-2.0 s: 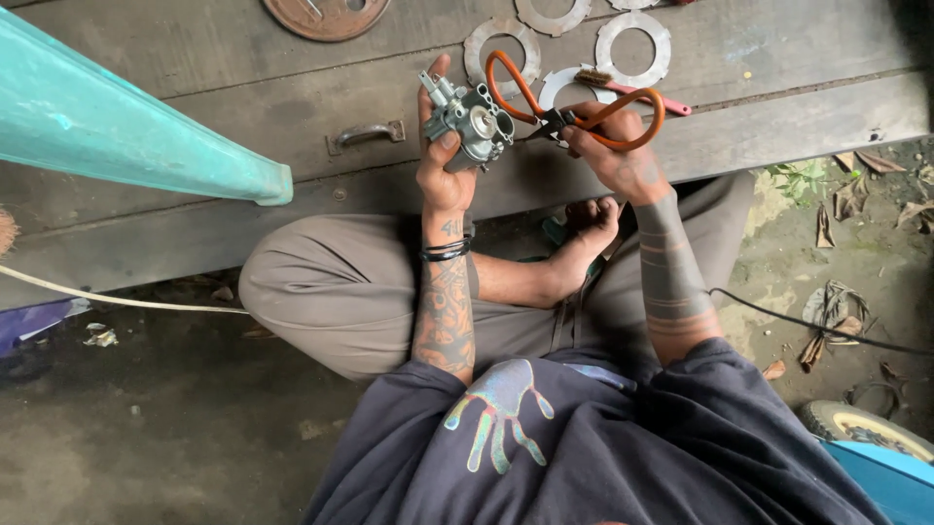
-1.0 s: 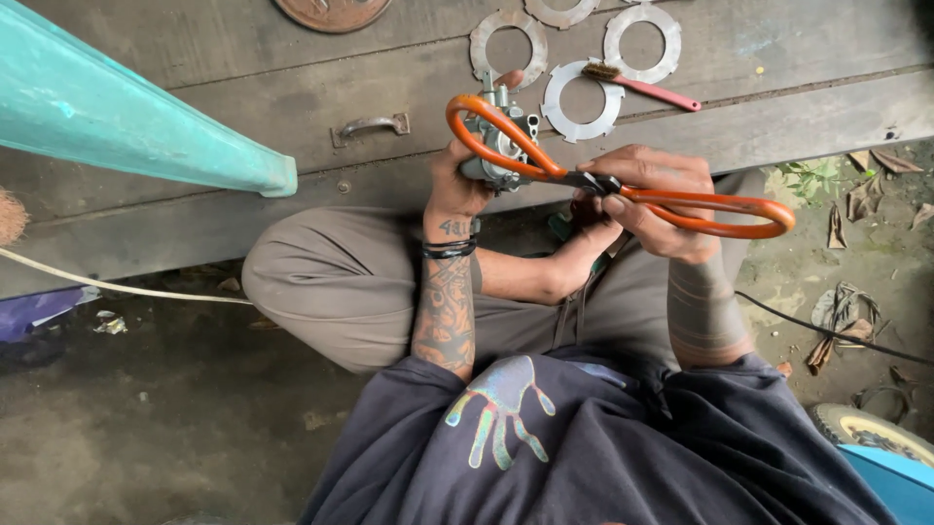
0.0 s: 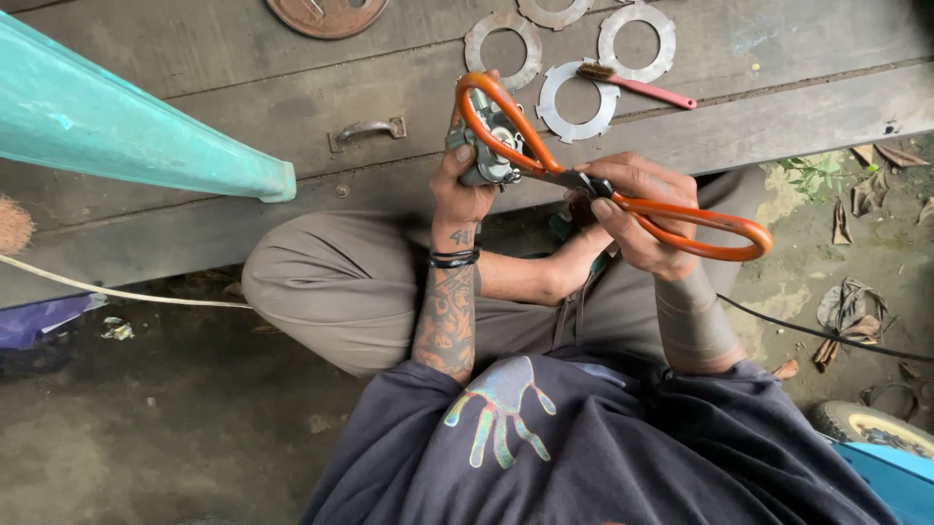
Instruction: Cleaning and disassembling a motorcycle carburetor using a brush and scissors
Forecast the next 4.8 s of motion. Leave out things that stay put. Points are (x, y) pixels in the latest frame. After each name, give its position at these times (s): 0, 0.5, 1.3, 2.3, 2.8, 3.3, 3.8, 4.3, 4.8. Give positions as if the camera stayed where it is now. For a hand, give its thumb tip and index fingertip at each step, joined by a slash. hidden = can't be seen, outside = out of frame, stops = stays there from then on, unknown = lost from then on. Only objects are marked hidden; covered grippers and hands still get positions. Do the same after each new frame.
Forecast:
grey metal carburetor: (487, 141) (476, 133) (454, 129) (496, 128) (501, 130) (512, 155) (503, 141) stops
orange-handled scissors: (587, 184) (590, 174) (826, 42) (786, 36) stops
left hand: (469, 155)/(482, 85) (477, 168)/(444, 78) (418, 137)/(446, 70) (488, 127)/(480, 78) (496, 135)/(483, 81) (542, 182)/(475, 87) (488, 154)/(475, 75) (501, 145)/(507, 89) (502, 148)/(493, 85)
right hand: (592, 201)/(574, 178) (599, 201)/(594, 168) (815, 57)/(845, 6) (534, 154)/(531, 141) (533, 151)/(538, 152) (554, 177)/(548, 186) (541, 179)/(547, 158) (546, 178)/(541, 170) (541, 176)/(545, 175)

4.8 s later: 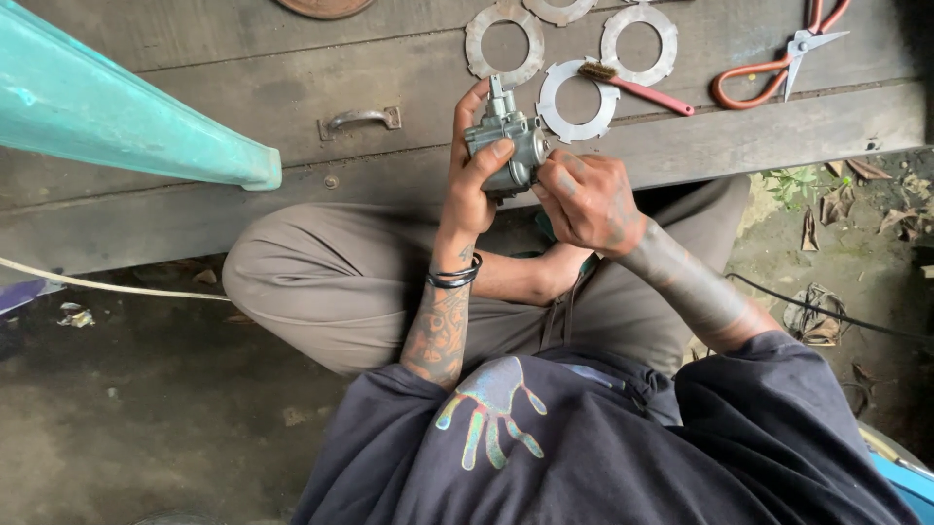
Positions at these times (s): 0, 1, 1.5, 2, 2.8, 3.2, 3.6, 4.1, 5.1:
grey metal carburetor: (505, 147) (525, 184) (532, 170) (531, 179) (470, 132) (519, 126) (515, 141) (509, 131) (511, 116)
small red-handled brush: (638, 89) (638, 89) (638, 89) (638, 89) (638, 89) (638, 89) (645, 89) (652, 91) (597, 117)
left hand: (501, 149)/(492, 84) (545, 228)/(478, 94) (532, 194)/(489, 82) (525, 194)/(503, 93) (459, 147)/(430, 96) (542, 158)/(465, 73) (516, 177)/(498, 100) (505, 167)/(491, 76) (480, 152)/(485, 84)
right hand: (539, 180)/(544, 179) (581, 226)/(580, 214) (557, 208)/(575, 167) (551, 219)/(571, 178) (605, 270)/(604, 209) (703, 74)/(715, 36) (652, 101)/(686, 60) (662, 104)/(670, 95) (598, 122)/(609, 116)

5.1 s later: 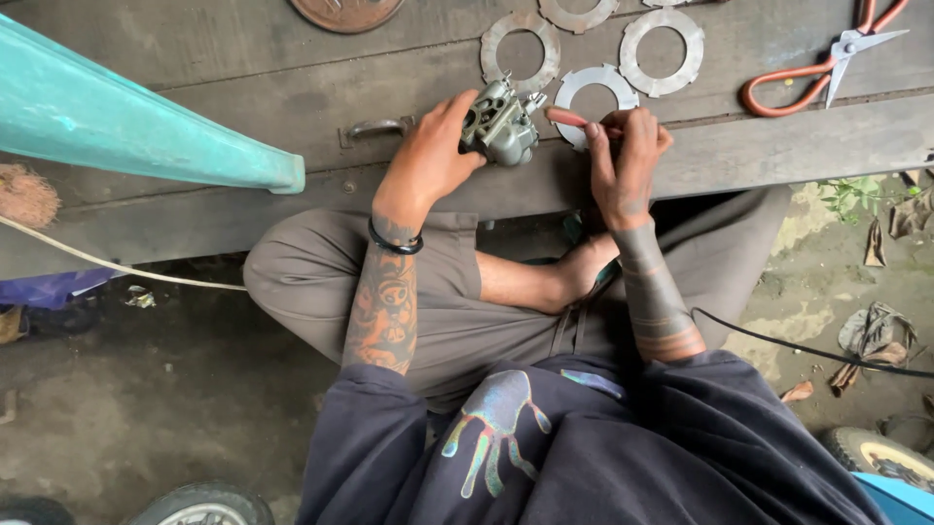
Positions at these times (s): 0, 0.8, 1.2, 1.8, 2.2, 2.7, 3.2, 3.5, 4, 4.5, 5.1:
small red-handled brush: (591, 124) (568, 143) (544, 167) (545, 124) (563, 93) (554, 95) (548, 104) (558, 100) (559, 103) (541, 118) (564, 96)
left hand: (472, 161)/(474, 92) (449, 152)/(478, 88) stops
right hand: (592, 129)/(603, 123) (567, 144)/(579, 139) (541, 168)/(561, 159) (535, 127)/(561, 117) (551, 101)/(579, 91) (542, 97)/(573, 88) (537, 108)/(568, 96) (548, 105)/(578, 92) (547, 106)/(577, 96) (529, 121)/(556, 111) (556, 103)/(583, 88)

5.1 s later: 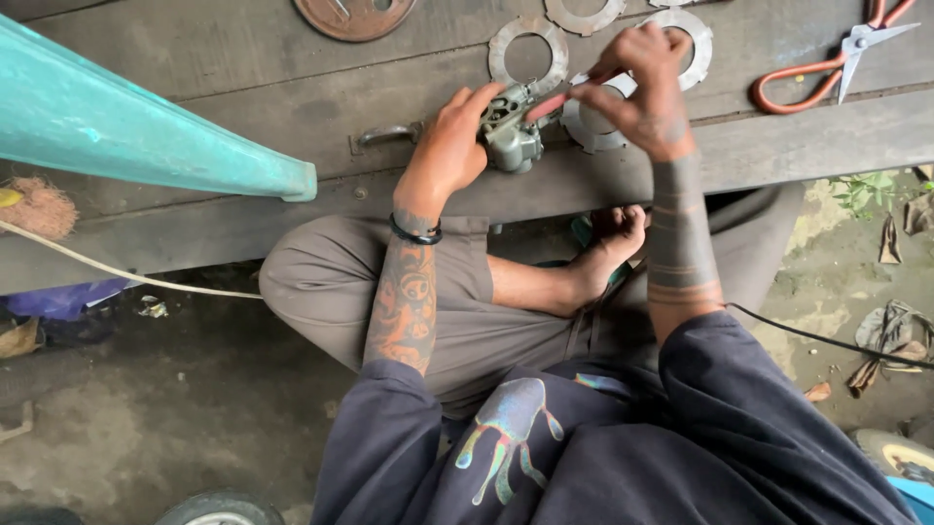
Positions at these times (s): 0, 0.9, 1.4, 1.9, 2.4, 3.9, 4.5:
small red-handled brush: (575, 92) (568, 95) (563, 90) (551, 103) (547, 116) (535, 110) (542, 88)
left hand: (463, 145)/(501, 87) (462, 141)/(499, 86) (461, 145)/(501, 82) (497, 164)/(475, 90) (483, 160)/(477, 124) (460, 137)/(463, 102) (467, 139)/(467, 107)
right hand: (567, 99)/(595, 84) (558, 93)/(590, 89) (553, 87)/(585, 83) (539, 100)/(571, 93) (537, 117)/(569, 103) (530, 103)/(554, 93) (545, 80)/(567, 76)

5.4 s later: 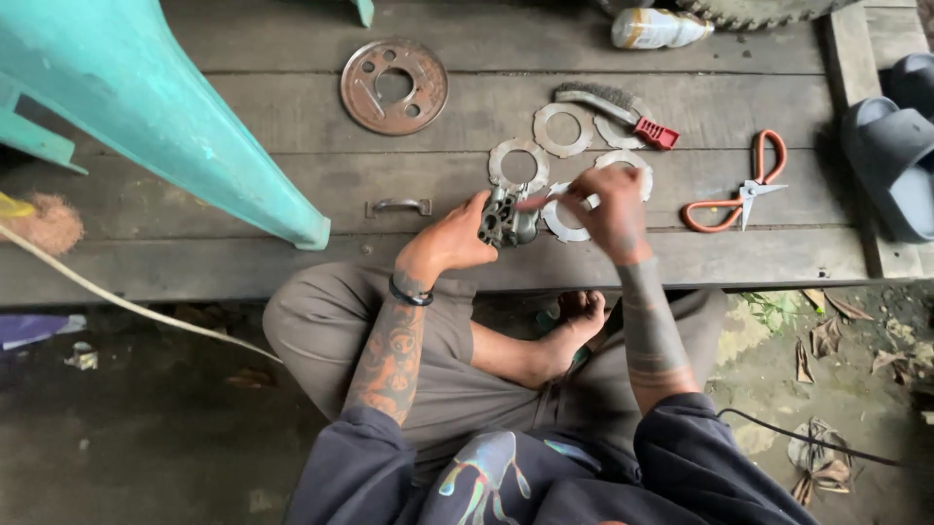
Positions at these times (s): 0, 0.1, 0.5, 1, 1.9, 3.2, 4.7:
grey metal carburetor: (508, 219) (506, 218) (510, 211) (513, 211) (514, 215) (516, 239) (516, 240)
small red-handled brush: (555, 197) (552, 203) (535, 222) (562, 205) (559, 216) (571, 223) (567, 220)
left hand: (494, 250)/(486, 191) (504, 258)/(485, 187) (524, 251)/(491, 182) (528, 239)/(493, 188) (520, 244)/(496, 183) (509, 265)/(508, 201) (513, 267)/(501, 222)
right hand: (559, 196)/(570, 194) (559, 204)/(571, 202) (526, 219)/(544, 213) (559, 200)/(570, 201) (551, 211)/(566, 212) (559, 218)/(581, 232) (558, 215)/(575, 221)

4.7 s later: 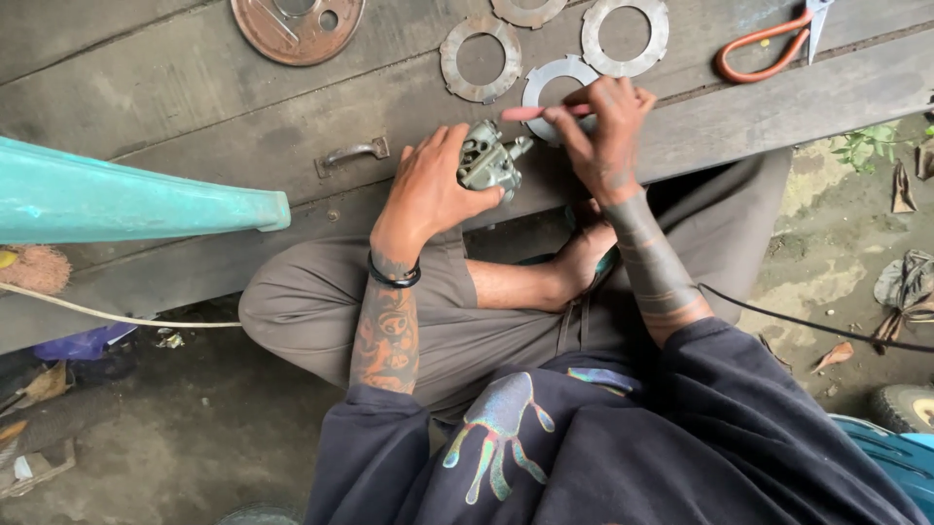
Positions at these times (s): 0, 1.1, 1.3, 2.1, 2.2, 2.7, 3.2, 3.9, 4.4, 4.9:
small red-handled brush: (553, 111) (545, 123) (542, 131) (522, 136) (533, 124) (514, 144) (586, 85) (567, 107) (542, 130) (514, 148)
right hand: (539, 109)/(565, 109) (535, 123)/(562, 126) (526, 130)/(557, 133) (507, 138)/(541, 134) (523, 122)/(552, 118) (505, 143)/(536, 132) (581, 84)/(605, 76) (558, 105)/(583, 98) (531, 126)/(562, 123) (504, 146)/(532, 133)

